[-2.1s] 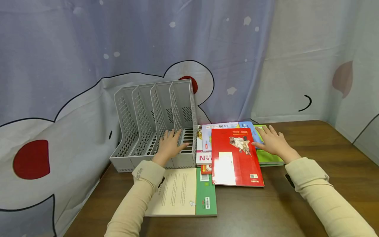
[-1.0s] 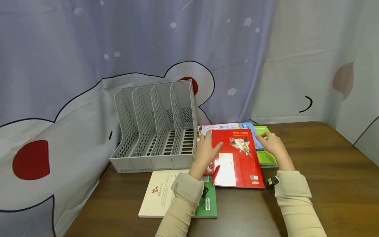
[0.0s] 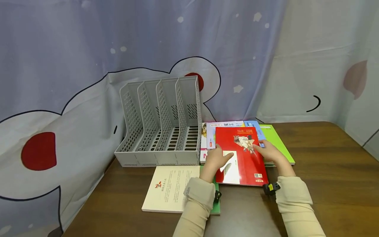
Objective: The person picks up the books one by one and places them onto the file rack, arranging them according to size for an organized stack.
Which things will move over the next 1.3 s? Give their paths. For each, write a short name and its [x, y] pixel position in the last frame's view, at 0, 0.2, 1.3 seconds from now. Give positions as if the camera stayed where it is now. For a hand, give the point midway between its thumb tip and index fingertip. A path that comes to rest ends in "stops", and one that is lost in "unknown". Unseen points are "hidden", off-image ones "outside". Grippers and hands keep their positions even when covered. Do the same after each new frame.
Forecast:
red book with white title panel: [240, 155] [242, 154] [240, 116]
left hand: [222, 148] [223, 147] [220, 129]
right hand: [253, 144] [253, 141] [255, 109]

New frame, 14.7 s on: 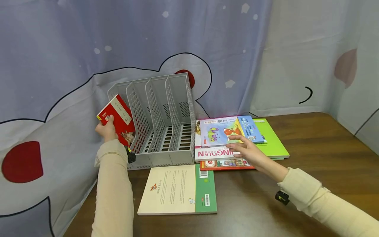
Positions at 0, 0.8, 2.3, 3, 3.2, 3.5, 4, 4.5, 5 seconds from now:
cream and green picture book: [179, 189] [179, 189] [179, 189] [179, 189] [179, 189] [180, 189] [179, 190] [162, 190] [158, 181]
left hand: [110, 115] [99, 108] [213, 127] [159, 165] [153, 169] [153, 174] [149, 174] [140, 151] [124, 136]
right hand: [227, 141] [227, 140] [222, 135] [213, 169] [212, 173] [206, 179] [207, 174] [200, 186] [195, 189]

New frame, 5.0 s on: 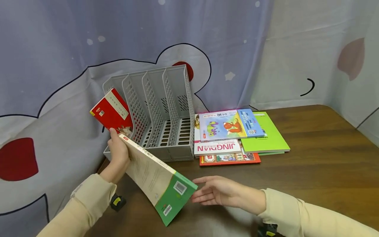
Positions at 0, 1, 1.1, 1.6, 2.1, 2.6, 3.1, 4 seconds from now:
cream and green picture book: [156, 178] [176, 173] [180, 174] [190, 150] [210, 118] [214, 113] [209, 108] [193, 99]
left hand: [120, 131] [155, 115] [158, 113] [174, 94] [187, 93] [194, 100] [187, 98] [168, 86]
right hand: [194, 185] [190, 149] [190, 151] [205, 133] [224, 109] [228, 106] [228, 110] [228, 112]

